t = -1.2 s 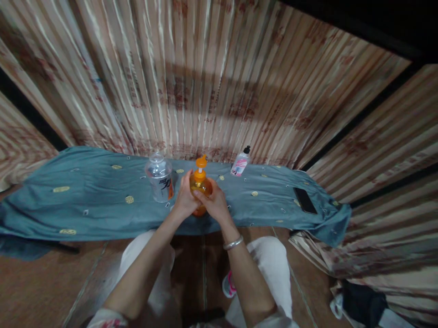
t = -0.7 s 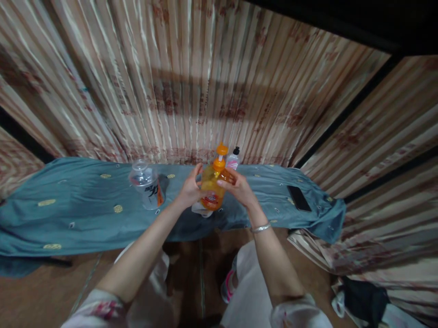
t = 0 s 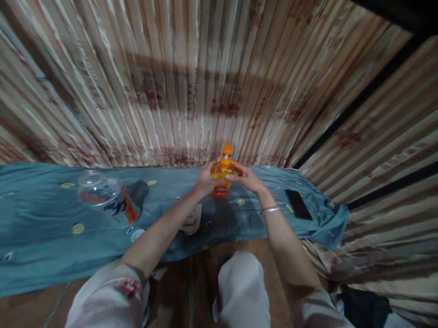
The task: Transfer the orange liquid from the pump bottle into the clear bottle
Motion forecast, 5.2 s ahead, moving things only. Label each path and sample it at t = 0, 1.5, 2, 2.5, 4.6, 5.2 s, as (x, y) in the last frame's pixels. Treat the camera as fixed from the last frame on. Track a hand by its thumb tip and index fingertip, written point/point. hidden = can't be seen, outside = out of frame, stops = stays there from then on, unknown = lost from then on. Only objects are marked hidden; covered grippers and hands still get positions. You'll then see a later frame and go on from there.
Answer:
clear plastic bottle with orange label: (109, 200) (108, 204) (115, 195) (147, 203) (155, 211) (151, 204)
white wiping cloth: (192, 220) (186, 218) (186, 209) (165, 182) (188, 214) (187, 226)
right hand: (225, 180)/(223, 164) (176, 229)/(182, 208) (177, 206)/(179, 203) (156, 175)/(149, 177) (170, 195)/(165, 200) (181, 211)/(171, 211)

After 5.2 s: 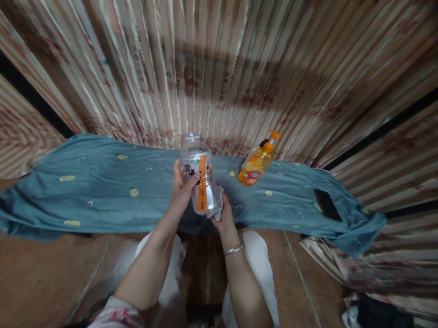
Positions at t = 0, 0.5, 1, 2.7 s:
white wiping cloth: (218, 204) (219, 190) (222, 189) (205, 214)
right hand: (218, 189)/(209, 188) (220, 179)/(215, 174) (218, 161)/(207, 168) (209, 199)/(200, 201)

